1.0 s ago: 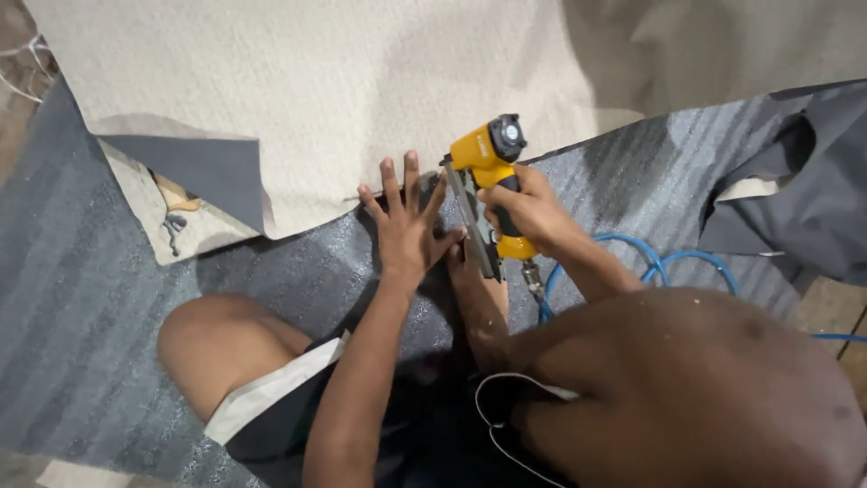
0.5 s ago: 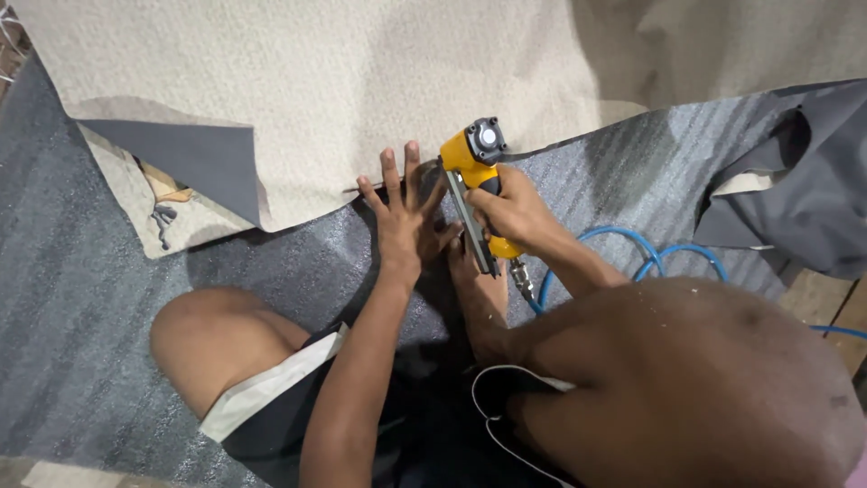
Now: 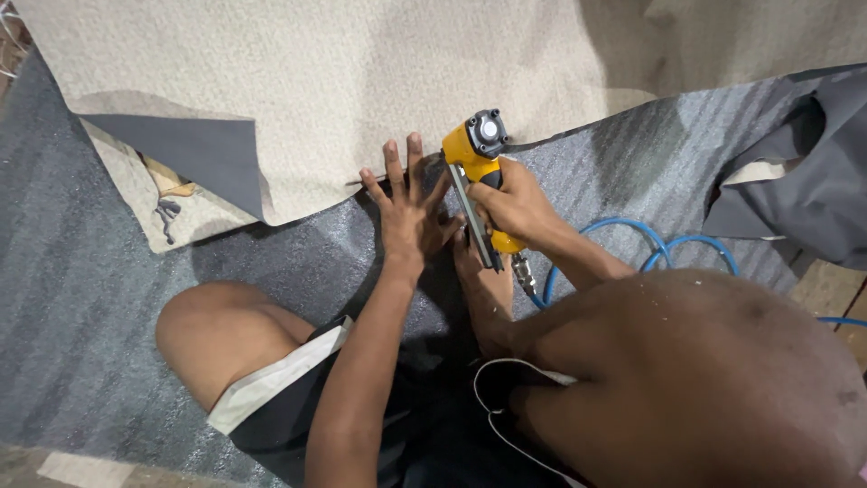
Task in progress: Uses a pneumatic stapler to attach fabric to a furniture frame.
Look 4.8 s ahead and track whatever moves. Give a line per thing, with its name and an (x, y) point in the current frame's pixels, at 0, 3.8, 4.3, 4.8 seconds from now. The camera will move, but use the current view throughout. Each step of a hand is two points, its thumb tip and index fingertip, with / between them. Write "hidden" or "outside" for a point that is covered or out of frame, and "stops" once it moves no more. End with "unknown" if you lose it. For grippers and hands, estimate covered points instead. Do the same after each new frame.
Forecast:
yellow pneumatic stapler: (480, 180) hidden hidden (686, 248)
beige upholstery fabric: (400, 81) (406, 63) (423, 54) (458, 47)
left hand: (463, 219)/(452, 161) (287, 237)/(292, 239) (410, 191)/(389, 143) (429, 182)/(434, 176)

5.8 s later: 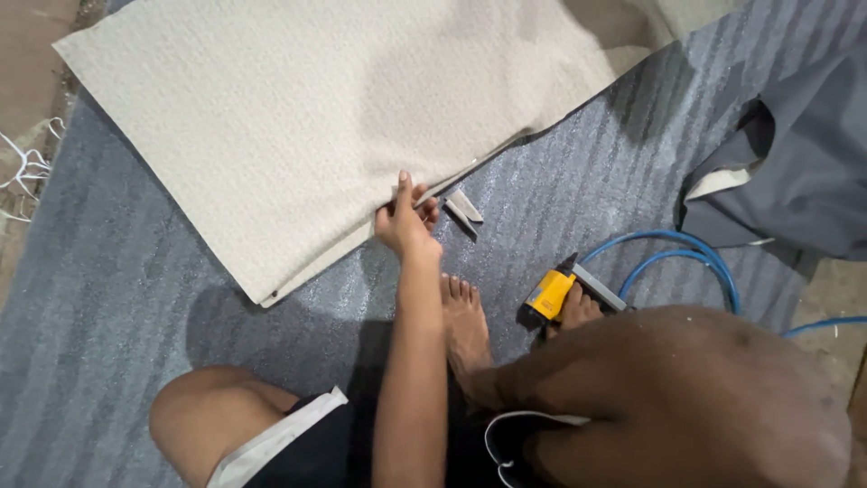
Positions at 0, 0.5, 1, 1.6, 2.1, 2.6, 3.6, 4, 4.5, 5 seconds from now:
yellow pneumatic stapler: (562, 293) (570, 280) (516, 215) (501, 211) (477, 191) (475, 188) (461, 192) (454, 196) (465, 196) (442, 197)
left hand: (400, 175)/(402, 188) (415, 185)/(420, 203) (408, 186)/(412, 209) (422, 180)/(434, 200) (423, 179)/(425, 201) (424, 179)/(415, 196) (409, 178)/(417, 197) (409, 180)/(418, 191) (387, 182)/(402, 198) (385, 187)/(394, 216)
right hand: (545, 439)/(491, 395) (553, 434)/(498, 390) (505, 218)/(509, 221) (490, 207)/(493, 211) (463, 185)/(469, 195) (457, 183)/(465, 194) (453, 190)/(456, 200) (442, 195)/(451, 209) (456, 193)/(461, 206) (433, 193)/(442, 208)

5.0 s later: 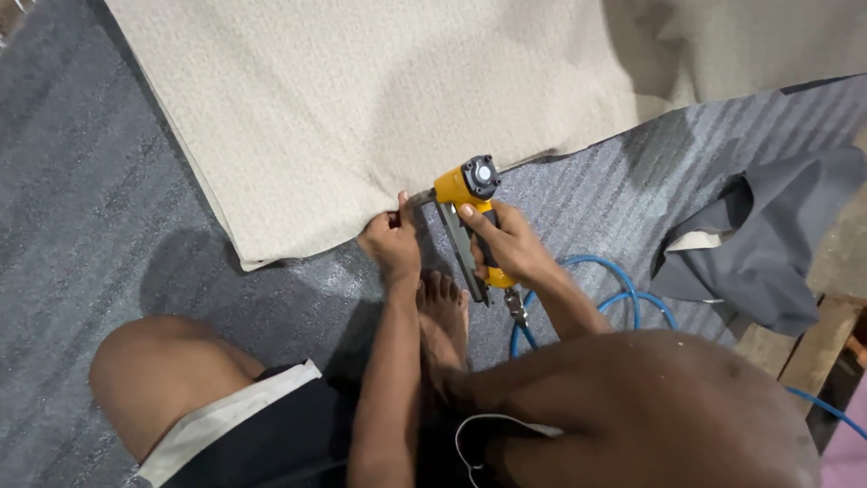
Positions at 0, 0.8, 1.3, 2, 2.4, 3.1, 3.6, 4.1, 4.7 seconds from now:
yellow pneumatic stapler: (470, 214) (465, 216) (449, 217) (437, 216) (441, 217) (440, 228) (437, 235) (432, 235) (431, 231)
beige upholstery fabric: (393, 95) (400, 87) (407, 97) (406, 94) (414, 87) (415, 92) (417, 93) (411, 89) (402, 97)
left hand: (405, 192)/(406, 223) (406, 196)/(405, 210) (371, 202)/(369, 215) (373, 207)/(371, 203) (372, 214)/(368, 211) (320, 212)/(337, 234) (277, 223)/(298, 244) (266, 237)/(278, 234) (326, 206)/(329, 226)
right hand: (465, 208)/(465, 225) (454, 211)/(454, 226) (444, 210)/(443, 221) (427, 212)/(430, 222) (430, 212)/(438, 228) (432, 222)/(435, 232) (425, 230)/(428, 240) (422, 235)/(423, 240) (423, 225)/(426, 236)

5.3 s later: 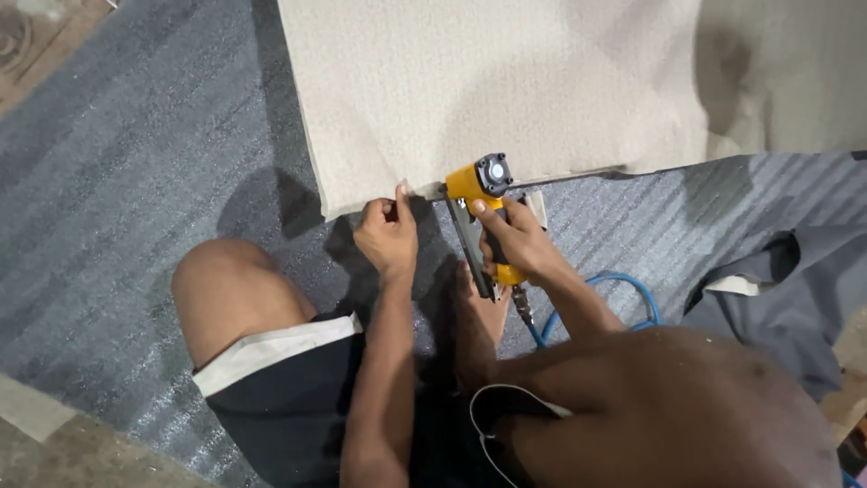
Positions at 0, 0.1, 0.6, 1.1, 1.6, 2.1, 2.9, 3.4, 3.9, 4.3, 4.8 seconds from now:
yellow pneumatic stapler: (481, 211) (483, 210) (484, 208) (474, 214) (469, 213) (590, 268) (570, 300) (553, 280) (505, 251) (501, 253) (497, 255)
beige upholstery fabric: (501, 84) (499, 82) (488, 90) (491, 90) (494, 89) (492, 80) (467, 129) (456, 139) (451, 144) (458, 141) (464, 135)
left hand: (403, 187)/(397, 202) (405, 189)/(401, 205) (421, 182)/(414, 199) (413, 185)/(408, 198) (414, 192)/(409, 198) (350, 181)/(285, 184) (449, 257)/(436, 206) (419, 264)/(426, 256) (421, 249)/(438, 241) (419, 259)/(429, 256) (416, 260)/(437, 248)
right hand: (478, 204)/(479, 218) (478, 204)/(477, 217) (484, 201)/(484, 214) (470, 208)/(470, 220) (460, 208)/(465, 225) (579, 263)/(578, 271) (556, 297)/(563, 296) (548, 284)/(545, 286) (501, 254)/(495, 260) (498, 255)/(494, 268) (492, 252)/(490, 261)

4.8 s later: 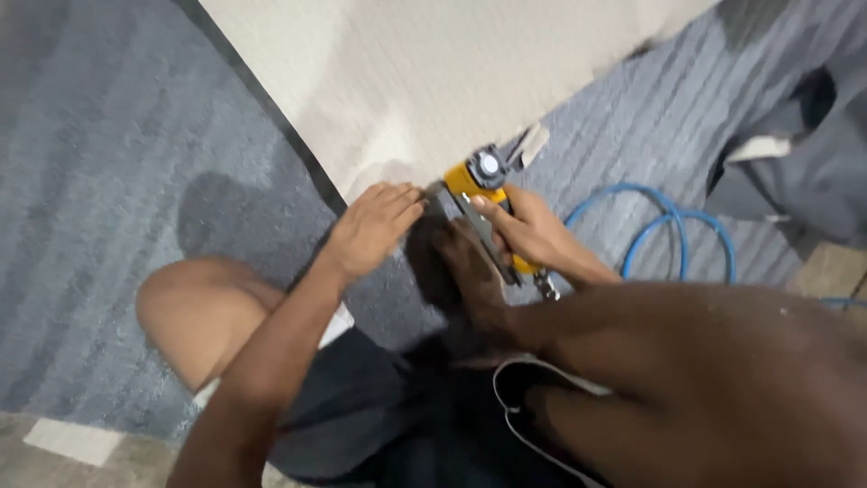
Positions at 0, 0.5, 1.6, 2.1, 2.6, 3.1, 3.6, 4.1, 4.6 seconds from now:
yellow pneumatic stapler: (485, 202) (468, 203) (463, 211) (478, 215) (529, 224) (542, 220) (523, 220) (513, 220) (502, 212)
beige upholstery fabric: (420, 68) (406, 80) (420, 91) (416, 72) (393, 88) (422, 78) (420, 75) (427, 78) (422, 83)
left hand: (402, 225)/(420, 207) (381, 226)/(388, 217) (392, 238)/(402, 225) (394, 244)/(398, 233) (344, 208)/(326, 216) (398, 190)/(371, 181) (410, 192)/(405, 200) (422, 191)/(425, 193) (417, 191)/(398, 209)
right hand: (478, 201)/(480, 209) (464, 208)/(469, 218) (455, 217)/(461, 222) (466, 216)/(465, 206) (522, 219)/(522, 216) (536, 216)/(532, 209) (516, 221)/(513, 212) (506, 221)/(503, 213) (497, 215)/(497, 205)

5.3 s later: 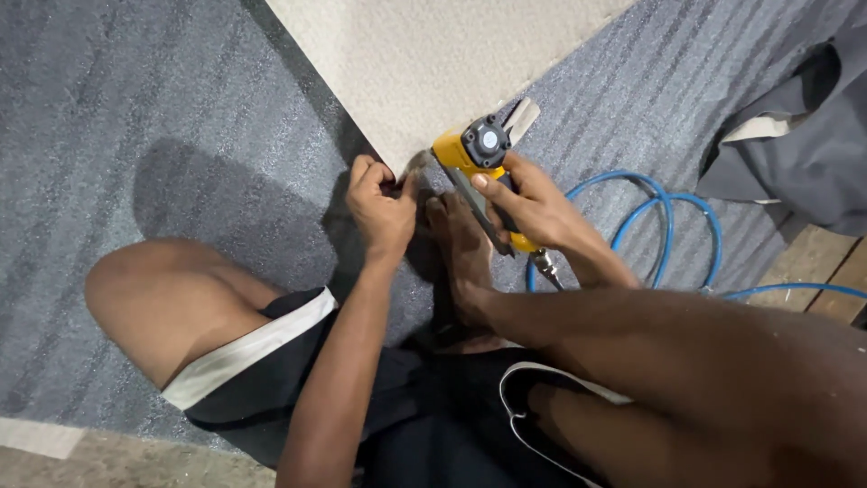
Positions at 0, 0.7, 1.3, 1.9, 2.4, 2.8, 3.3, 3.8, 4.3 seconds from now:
yellow pneumatic stapler: (478, 174) (472, 182) (465, 184) (516, 170) (583, 214) (507, 191) (491, 188) (488, 192) (597, 212)
beige upholstery fabric: (427, 57) (431, 54) (429, 58) (439, 38) (438, 38) (434, 45) (439, 46) (449, 44) (458, 37)
left hand: (417, 170)/(391, 184) (410, 181)/(382, 186) (411, 182)/(385, 187) (407, 188)/(386, 189) (426, 175)/(379, 174) (403, 181)/(389, 178) (404, 183)/(390, 177) (407, 184)/(394, 181) (442, 183)/(372, 147)
right hand: (475, 180)/(470, 175) (470, 182)/(465, 189) (464, 185)/(460, 187) (510, 185)/(507, 179) (575, 225)/(576, 216) (509, 203)/(508, 202) (493, 198)/(489, 198) (486, 202)/(487, 202) (581, 231)/(597, 211)

